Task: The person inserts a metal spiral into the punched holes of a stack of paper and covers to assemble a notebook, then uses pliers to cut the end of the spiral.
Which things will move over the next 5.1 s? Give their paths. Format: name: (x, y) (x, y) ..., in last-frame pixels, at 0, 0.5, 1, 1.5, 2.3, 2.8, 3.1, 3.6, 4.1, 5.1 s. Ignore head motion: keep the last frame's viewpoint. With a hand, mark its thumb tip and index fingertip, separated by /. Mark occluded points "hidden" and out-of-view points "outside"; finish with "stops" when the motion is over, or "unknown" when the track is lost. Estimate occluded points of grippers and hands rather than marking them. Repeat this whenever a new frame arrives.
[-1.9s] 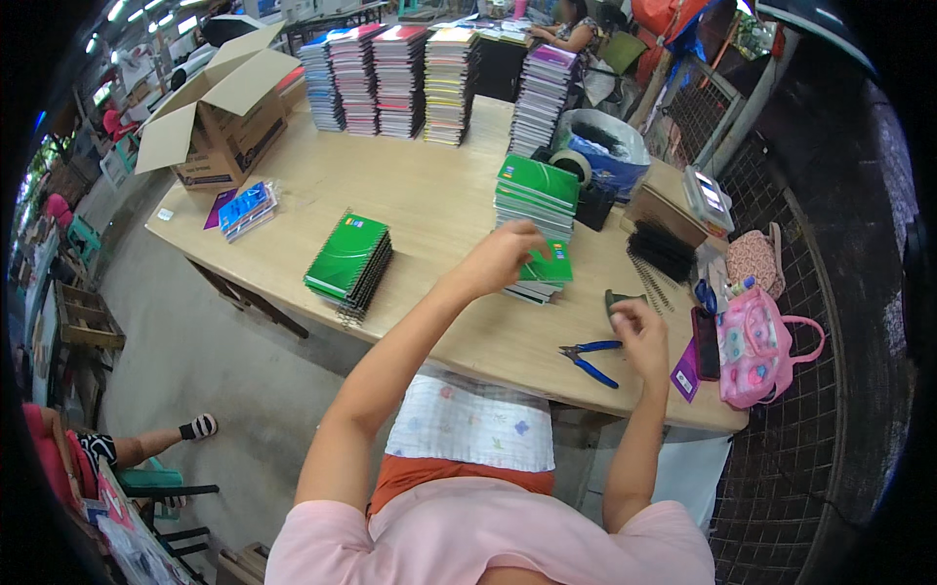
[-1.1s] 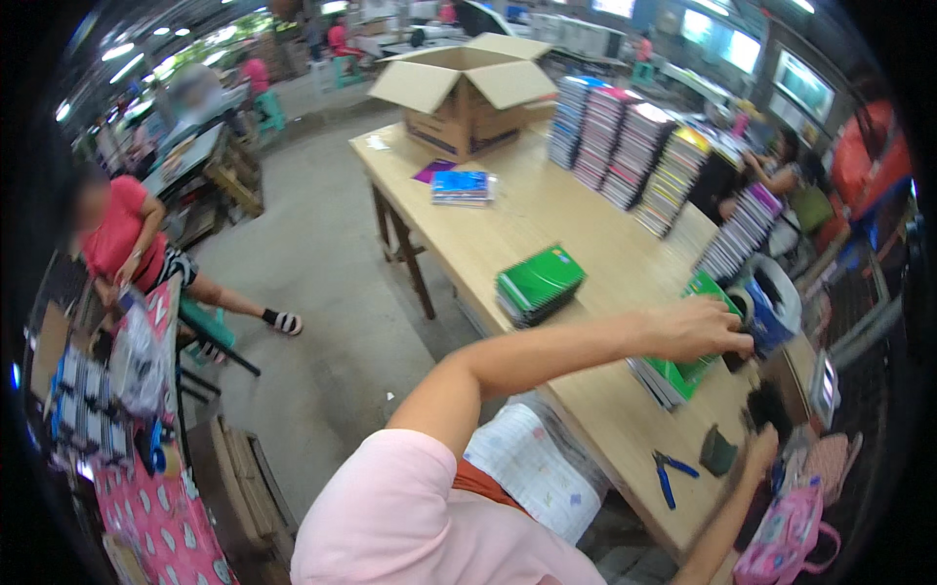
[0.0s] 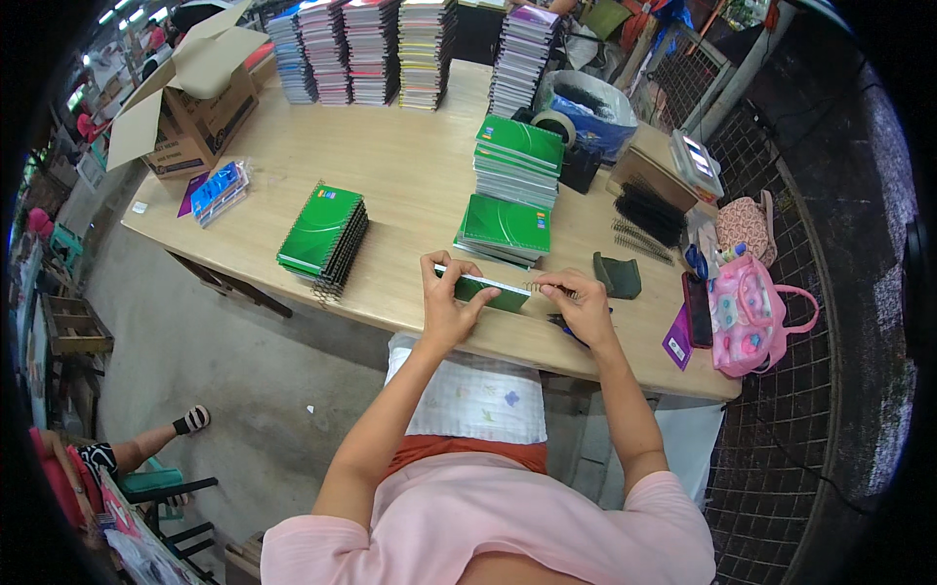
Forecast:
green notebook: (488, 292) (482, 290) (484, 291) (483, 295) (498, 305) (505, 303) (507, 304) (505, 309) (502, 308) (497, 309)
metal spiral coil: (564, 292) (560, 298) (557, 303) (548, 305) (577, 325) (569, 330) (576, 341) (571, 335) (564, 319) (580, 321)
dark green rubber pad: (616, 275) (616, 275) (616, 275) (616, 275) (561, 297) (557, 300) (558, 298) (590, 282) (600, 259) (611, 282)
left hand: (497, 293)/(474, 277) (491, 290)/(470, 274) (493, 292)/(471, 275) (493, 297)/(471, 278) (511, 311)/(485, 280) (514, 311)/(488, 280) stops
right hand: (547, 288)/(541, 279) (537, 300)/(536, 292) (529, 296)/(528, 285) (552, 279)/(562, 259) (565, 295)/(541, 280) (572, 290)/(545, 288) (569, 293)/(545, 292) (635, 270)/(581, 275) (599, 270)/(593, 257) (533, 314)/(537, 302)

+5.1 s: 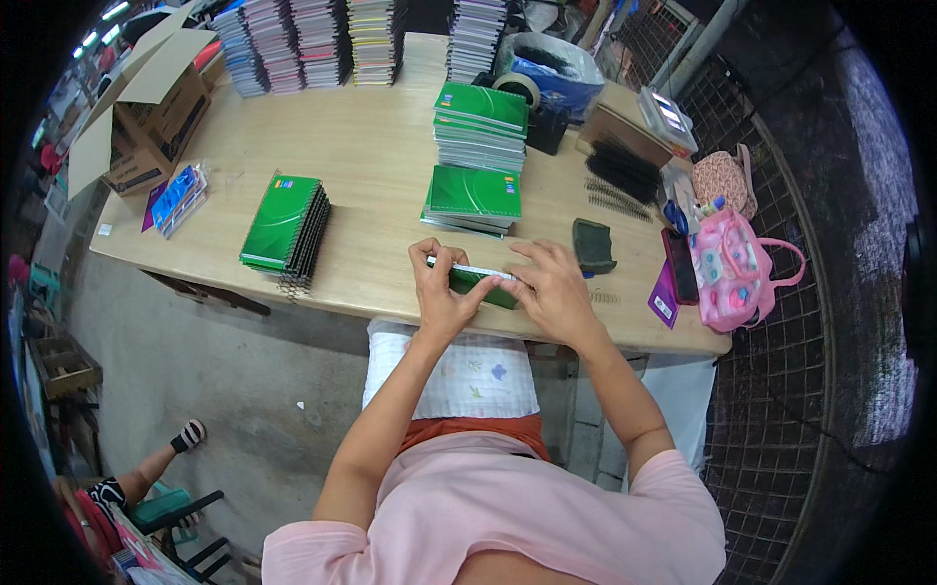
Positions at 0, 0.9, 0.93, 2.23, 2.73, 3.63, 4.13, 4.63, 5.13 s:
green notebook: (476, 284) (492, 284) (493, 285) (496, 285) (503, 289) (475, 295) (480, 303) (314, 197) (278, 221)
metal spiral coil: (564, 288) (560, 304) (559, 296) (509, 276) (516, 281) (491, 279) (502, 289) (280, 176) (259, 204)
blue-handled pliers: (559, 293) (559, 293) (559, 293) (559, 293) (559, 293) (597, 255) (495, 237) (570, 228) (559, 278)
dark green rubber pad: (593, 246) (595, 243) (596, 243) (518, 252) (506, 252) (590, 224) stops
left hand: (498, 278)/(461, 265) (498, 280)/(472, 264) (497, 279)/(472, 263) (457, 271)/(454, 259) (465, 273)/(454, 248) (445, 269)/(416, 224) (455, 270)/(426, 219) (280, 231)/(263, 203) (348, 209)/(354, 180)
right hand: (513, 285)/(516, 272) (597, 268)/(588, 234) (596, 267)/(588, 233) (532, 250)/(513, 250) (507, 250)/(503, 260) (578, 270)/(590, 235) (503, 256)/(489, 227) (578, 234)/(582, 211) (576, 272)/(584, 255)

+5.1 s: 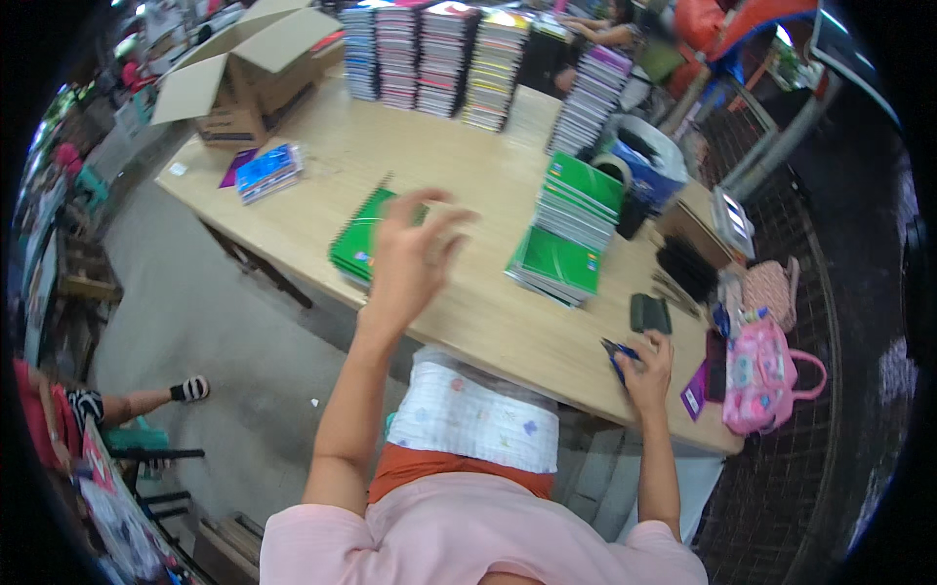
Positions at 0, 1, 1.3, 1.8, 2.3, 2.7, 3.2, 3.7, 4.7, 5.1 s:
green notebook: (561, 259) (535, 302) (518, 321) (518, 321) (525, 324) (527, 328) (523, 329) (536, 332) (552, 347) (556, 344)
metal spiral coil: hidden (654, 319) (599, 332) (598, 332) (603, 344) (593, 351) (591, 365) (599, 367) (579, 357) (568, 343)
blue-handled pliers: (621, 357) (658, 355) stops
dark green rubber pad: (650, 314) (650, 314) (650, 314) (650, 314) (650, 314) (650, 314) (646, 304) (596, 340) (583, 330) (575, 324)
left hand: (450, 245)/(465, 221) (494, 294)/(536, 274) (521, 320)/(512, 302) (526, 320)/(511, 303) (534, 324)/(519, 308) (538, 328)/(523, 311) (539, 338)/(520, 313) (548, 342)/(526, 315) (557, 351)/(538, 313) (521, 326)/(513, 287)
right hand: (625, 353)/(636, 338) (643, 315)/(638, 301) (586, 327)/(581, 316) (579, 332)/(574, 319) (576, 337)/(576, 324) (567, 340)/(569, 333) (652, 330)/(632, 289) (599, 350)/(586, 321) (584, 332)/(568, 322) (575, 324)/(565, 320)

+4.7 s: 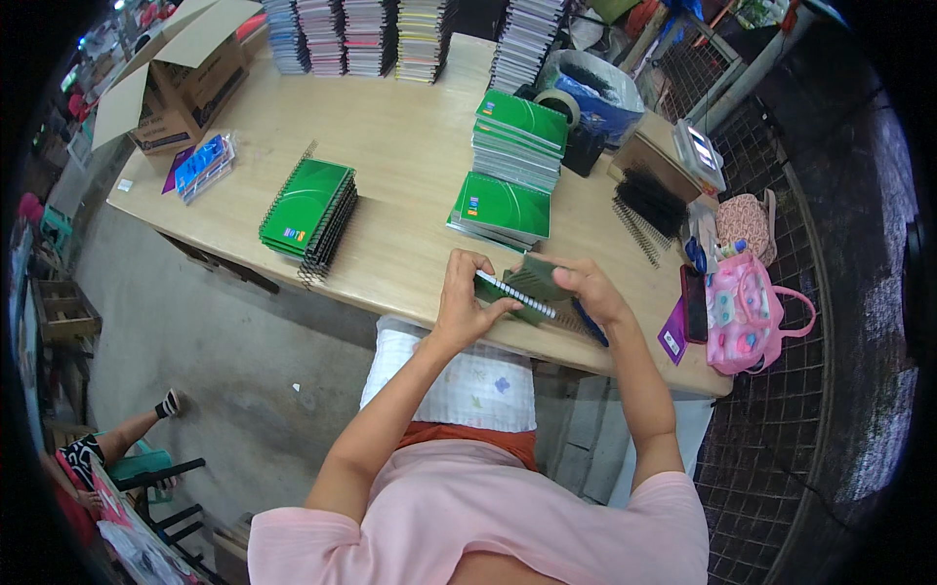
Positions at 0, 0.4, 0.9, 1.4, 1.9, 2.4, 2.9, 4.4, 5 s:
green notebook: (509, 300) (513, 297) (510, 307) (502, 308) (490, 321) (401, 238) (310, 216) (305, 199) (305, 199)
green notebook: (504, 205) (504, 205) (504, 205) (504, 205) (504, 205) (504, 205) (504, 205) (496, 276) (497, 275)
metal spiral coil: (539, 307) (525, 293) (530, 300) (524, 293) (514, 306) (411, 210) (327, 234) (326, 217) (326, 217)
metal spiral coil: hidden hidden hidden hidden hidden hidden hidden (637, 248) (580, 275)
blue-handled pliers: (589, 320) (589, 320) (589, 320) (591, 303) (479, 304) (518, 310) (577, 320) (635, 308) (635, 308)
dark green rubber pad: (539, 278) (529, 273) (579, 243) (617, 254) stops
left hand: (516, 303)/(489, 264) (473, 280)/(460, 240) (475, 285)/(460, 237) (474, 276)/(450, 225) (468, 283)/(440, 227) (349, 221)/(343, 189) (355, 169)/(357, 173) (483, 271)/(480, 256) (484, 268)/(481, 258)
right hand: (540, 280)/(524, 271) (530, 272)/(521, 269) (572, 253)/(572, 238) (590, 309)/(607, 288) (514, 280)/(504, 252) (584, 275)/(585, 245) (588, 320)/(594, 295) (614, 251)/(609, 235) (563, 279)/(556, 269)

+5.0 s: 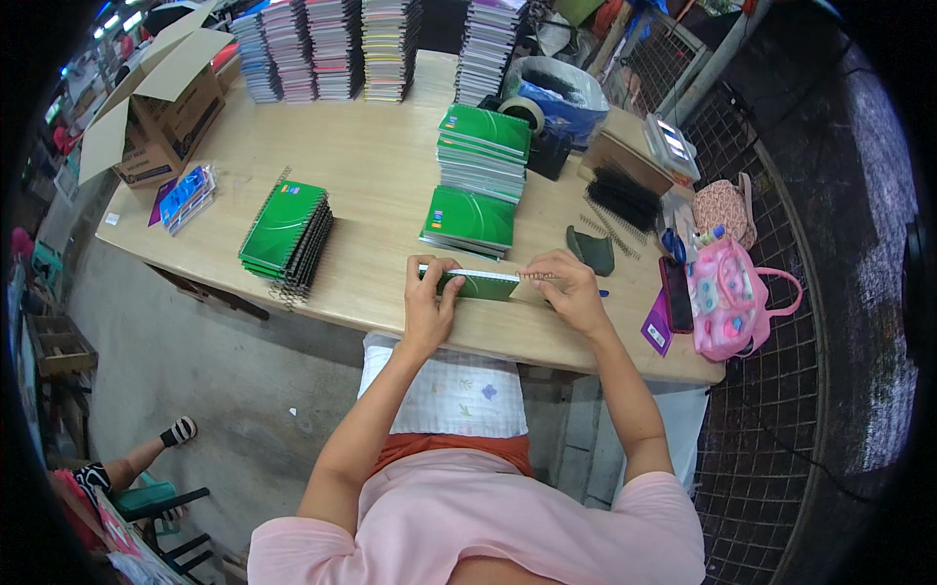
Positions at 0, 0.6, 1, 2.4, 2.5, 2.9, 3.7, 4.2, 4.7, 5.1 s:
green notebook: (473, 284) (475, 286) (470, 289) (500, 309) (496, 315) (508, 319) (503, 317) (497, 330) (486, 309) (265, 213)
metal spiral coil: (553, 276) (554, 285) (552, 290) (529, 313) (509, 319) (527, 315) (524, 302) (518, 313) (494, 277) (244, 193)
blue-handled pliers: (597, 295) (597, 295) (597, 295) (597, 295) (597, 295) (597, 295) (572, 308) (511, 273) (515, 284) (575, 299)
dark green rubber pad: (590, 250) (590, 250) (587, 246) (538, 279) (515, 303) (518, 287) (578, 253) stops
left hand: (459, 277)/(455, 269) (461, 279)/(456, 269) (468, 289)/(453, 274) (477, 297)/(461, 261) (468, 293)/(456, 257) (476, 297)/(461, 260) (477, 290)/(452, 236) (473, 293)/(444, 238) (445, 282)/(420, 232) (234, 230)/(227, 211)
right hand: (537, 282)/(529, 272) (518, 291)/(520, 280) (561, 250)/(575, 234) (538, 292)/(519, 282) (525, 297)/(512, 286) (518, 288)/(503, 283) (577, 314)/(585, 290) (516, 292)/(510, 261) (531, 285)/(538, 260) (574, 306)/(581, 285)

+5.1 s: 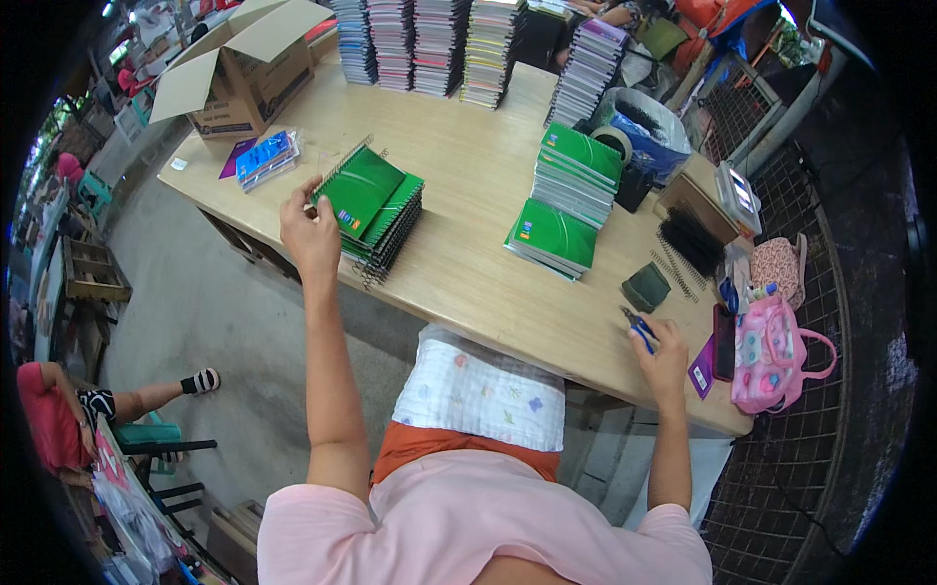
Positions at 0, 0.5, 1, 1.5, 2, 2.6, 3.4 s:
green notebook: (359, 190) (374, 205) stops
green notebook: (555, 234) (555, 234) (538, 231) (538, 300) (538, 302) (536, 301) (549, 296)
metal spiral coil: (341, 165) (355, 189) stops
metal spiral coil: hidden hidden (684, 265) (617, 307) (612, 307) (602, 309) (603, 306)
left hand: (325, 199)/(320, 179) (446, 212)/(436, 187) (510, 215)/(512, 201) (529, 293)/(524, 280) (527, 293)/(521, 282) (524, 296)/(518, 284) (547, 297)/(537, 284)
right hand: (635, 336)/(645, 318) (670, 305)/(680, 299) (687, 270)/(689, 262) (603, 303)/(597, 287) (591, 308)/(590, 300) (580, 311)/(584, 295) (586, 303)/(592, 294)

